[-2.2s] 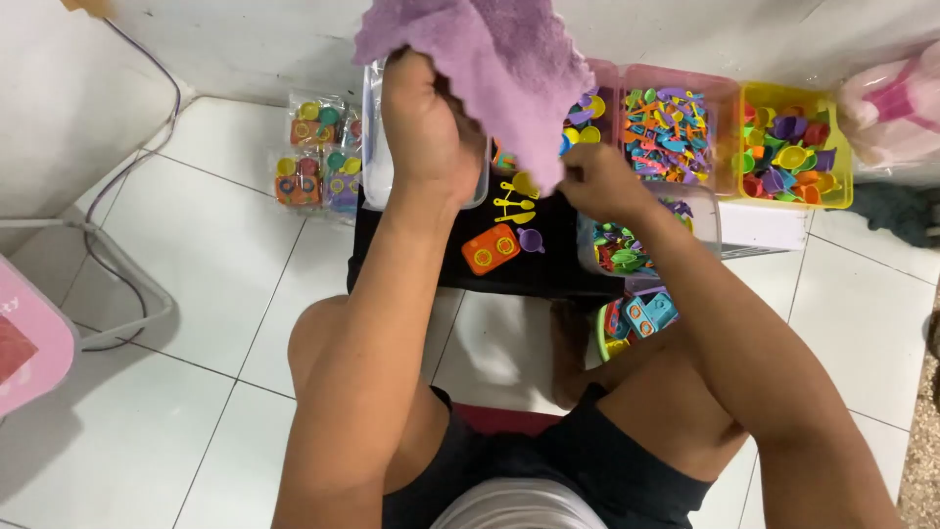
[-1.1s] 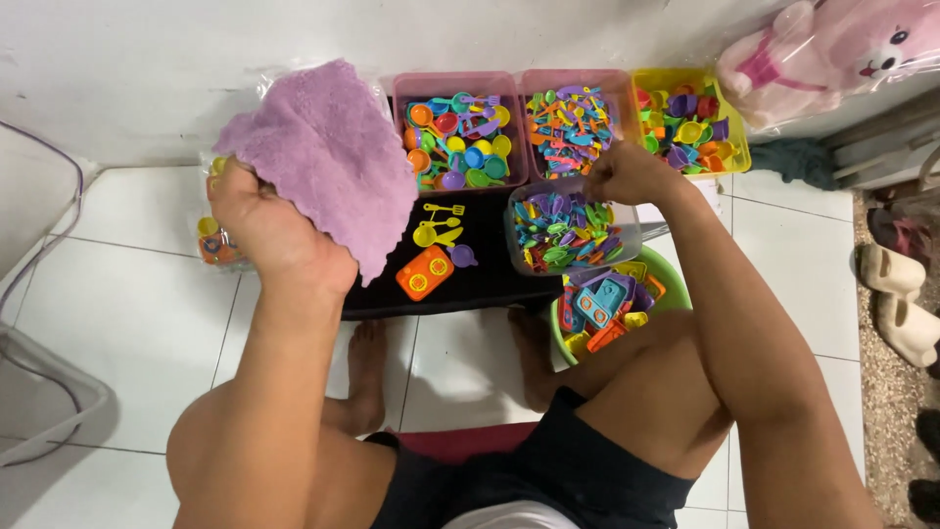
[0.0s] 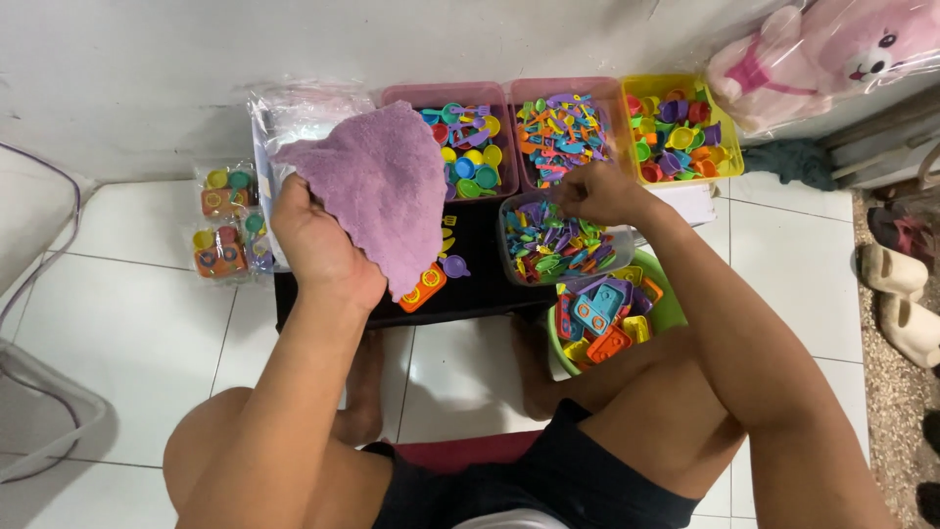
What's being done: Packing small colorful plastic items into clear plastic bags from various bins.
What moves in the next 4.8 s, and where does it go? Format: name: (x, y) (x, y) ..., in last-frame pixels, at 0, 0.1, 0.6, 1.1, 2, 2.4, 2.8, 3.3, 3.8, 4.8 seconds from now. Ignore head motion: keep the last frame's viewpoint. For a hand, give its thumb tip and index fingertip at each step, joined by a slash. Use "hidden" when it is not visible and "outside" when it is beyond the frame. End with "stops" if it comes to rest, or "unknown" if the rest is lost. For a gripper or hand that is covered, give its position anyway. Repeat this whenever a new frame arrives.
purple cloth: (379, 187) (384, 186) (442, 208) (477, 247) (463, 230) (442, 216) (443, 215) (429, 224) (426, 223) (421, 222)
pair of green toy utensils: hidden hidden (546, 176) (492, 227) (459, 210) (431, 215) (432, 220) (434, 201) (446, 187) (426, 206)
left hand: (321, 171)/(340, 169) (330, 170)/(346, 169) (360, 161)/(421, 156) (393, 163)/(454, 167) (431, 173)/(456, 173) (408, 170)/(431, 170) (411, 175)/(435, 180) (399, 177)/(429, 171) (392, 178)/(427, 181) (386, 184)/(415, 186)
right hand: (565, 211)/(564, 205) (566, 206)/(560, 198) (554, 165)/(552, 152) (515, 191)/(512, 183) (473, 213)/(461, 219) (450, 215)/(440, 221) (447, 223)/(437, 229) (444, 204)/(444, 200) (457, 185)/(451, 188) (441, 208)/(435, 216)

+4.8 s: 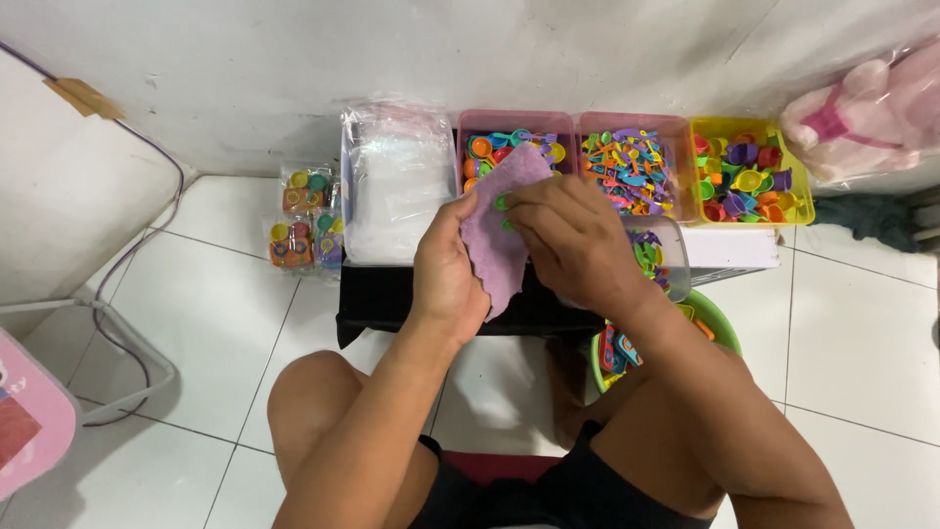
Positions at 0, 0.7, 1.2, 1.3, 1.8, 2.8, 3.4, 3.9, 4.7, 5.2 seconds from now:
purple cloth: (496, 228) (503, 230) (496, 227) (492, 222) (485, 225) (460, 196) (440, 219) (465, 221) stops
pair of green toy utensils: (504, 213) (489, 234) (491, 226) (507, 208) (499, 211) hidden hidden hidden hidden hidden
left hand: (470, 190)/(495, 195) (480, 194)/(497, 199) (473, 193)/(495, 197) (467, 193)/(497, 189) (460, 194)/(498, 185) (442, 181)/(464, 170) (338, 191)/(404, 168) (360, 189)/(432, 169) (376, 184)/(435, 164) (371, 185)/(423, 162)
right hand: (518, 216)/(510, 223) (503, 234)/(494, 238) (503, 224)/(495, 227) (513, 213)/(509, 209) (504, 217)/(501, 217) (501, 260)/(503, 255) (615, 243)/(614, 241) (567, 291)/(564, 283) (609, 257)/(605, 249) (618, 273)/(614, 261)

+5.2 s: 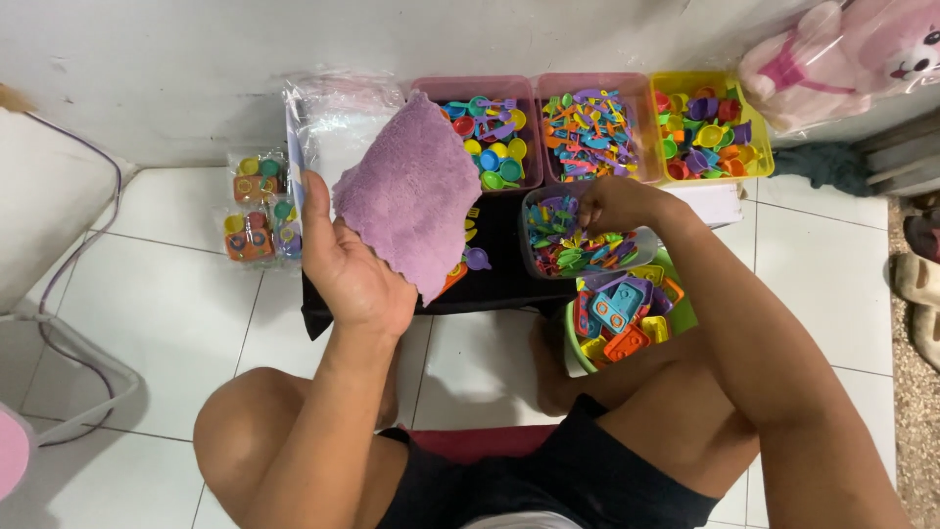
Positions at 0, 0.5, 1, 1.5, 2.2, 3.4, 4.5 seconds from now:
purple cloth: (411, 194) (405, 195) (400, 196) (426, 200) (426, 205) (433, 203) (437, 206)
left hand: (303, 166)/(363, 137) (298, 165)/(356, 139) (290, 171)/(353, 143) (335, 169)/(391, 151) (332, 178)/(386, 154) (342, 176)/(397, 153) (346, 176)/(401, 156)
right hand: (587, 240)/(582, 228) (563, 210)/(559, 212) (582, 236)/(584, 228) (585, 199)/(585, 193) (601, 236)/(617, 235) (621, 208)/(623, 215) (607, 224)/(601, 220)

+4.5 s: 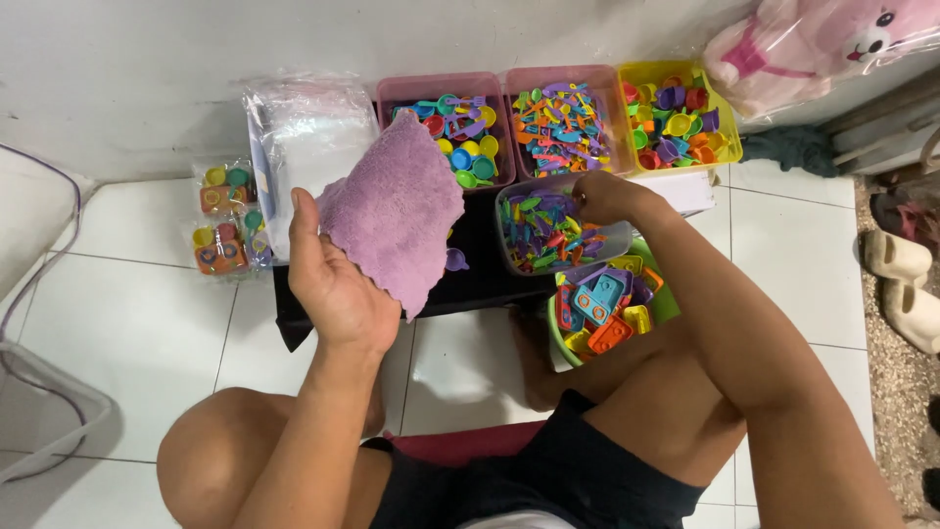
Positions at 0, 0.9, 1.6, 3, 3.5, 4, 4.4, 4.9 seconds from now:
purple cloth: (395, 209) (394, 211) (442, 199) (419, 199) (418, 216) (426, 213) (426, 220) (427, 223)
pair of blue toy utensils: hidden hidden (444, 206) (428, 186) (417, 207) (432, 194) (422, 208) (429, 201)
left hand: (294, 184)/(354, 159) (293, 183)/(357, 157) (356, 172)/(430, 147) (371, 183)/(435, 151) (366, 196)/(427, 153) (381, 192)/(437, 159) (380, 192)/(440, 160) (372, 197)/(438, 169)
right hand: (581, 216)/(575, 212) (588, 196)/(580, 187) (462, 220)/(453, 223) (444, 205)/(430, 201) (430, 218)/(415, 203) (449, 204)/(433, 204) (442, 217)/(430, 222) (450, 203)/(440, 204)

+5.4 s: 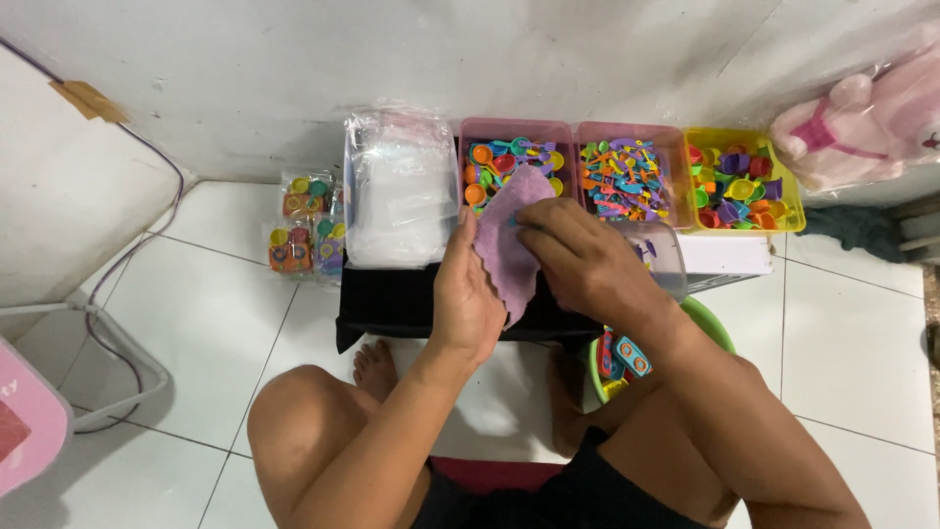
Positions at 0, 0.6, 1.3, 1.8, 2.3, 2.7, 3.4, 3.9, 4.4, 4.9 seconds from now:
purple cloth: (510, 240) (511, 241) (508, 233) (508, 232) (509, 234) (511, 235) (510, 230) (502, 218) (478, 200) (483, 203)
pair of blue toy utensils: (513, 223) (524, 211) (521, 217) (519, 215) (503, 226) (513, 223) (516, 220) (512, 200) (505, 248) (502, 276)
left hand: (463, 206)/(520, 193) (465, 205)/(521, 191) (452, 206)/(506, 189) (451, 207)/(501, 190) (460, 209)/(508, 193) (463, 206)/(513, 192) (466, 208)/(513, 192) (443, 197)/(494, 180) (385, 190)/(446, 172) (375, 199)/(422, 190)
right hand: (528, 239)/(518, 233) (545, 219)/(533, 221) (538, 227)/(527, 228) (539, 228)/(525, 228) (520, 238)/(512, 244) (529, 236)/(521, 238) (524, 234)/(524, 238) (525, 212)/(521, 219) (527, 214)/(534, 207) (515, 228)/(510, 235)

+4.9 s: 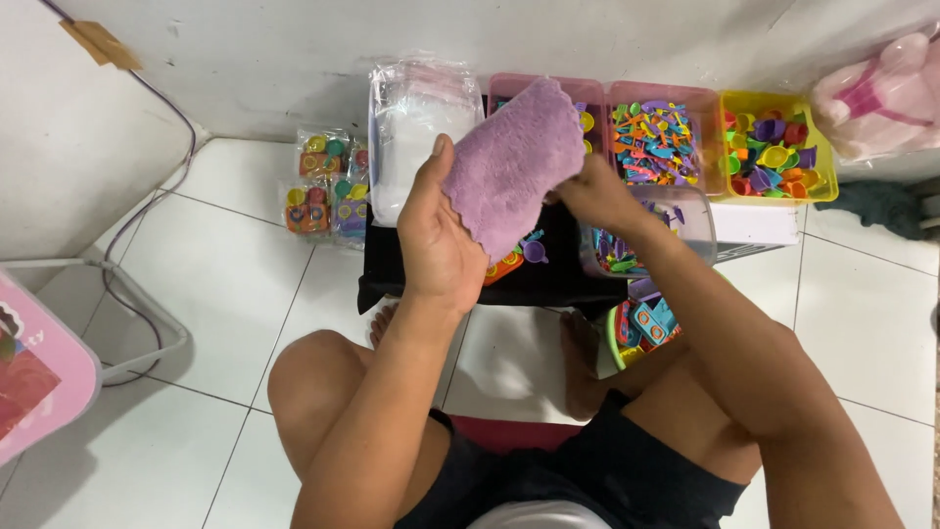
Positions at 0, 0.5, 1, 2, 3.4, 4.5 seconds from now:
purple cloth: (511, 165) (511, 158) (538, 149) (409, 262) stops
left hand: (435, 142)/(481, 135) (504, 172)/(499, 165) (520, 181)/(524, 155) (652, 335)/(655, 331) (583, 127)/(562, 15) (544, 108)/(548, 99)
right hand: (551, 188)/(545, 196) (563, 166)/(601, 150) (586, 166)/(596, 156) (469, 185)/(468, 187) (644, 85)/(645, 68) (639, 161)/(634, 92)

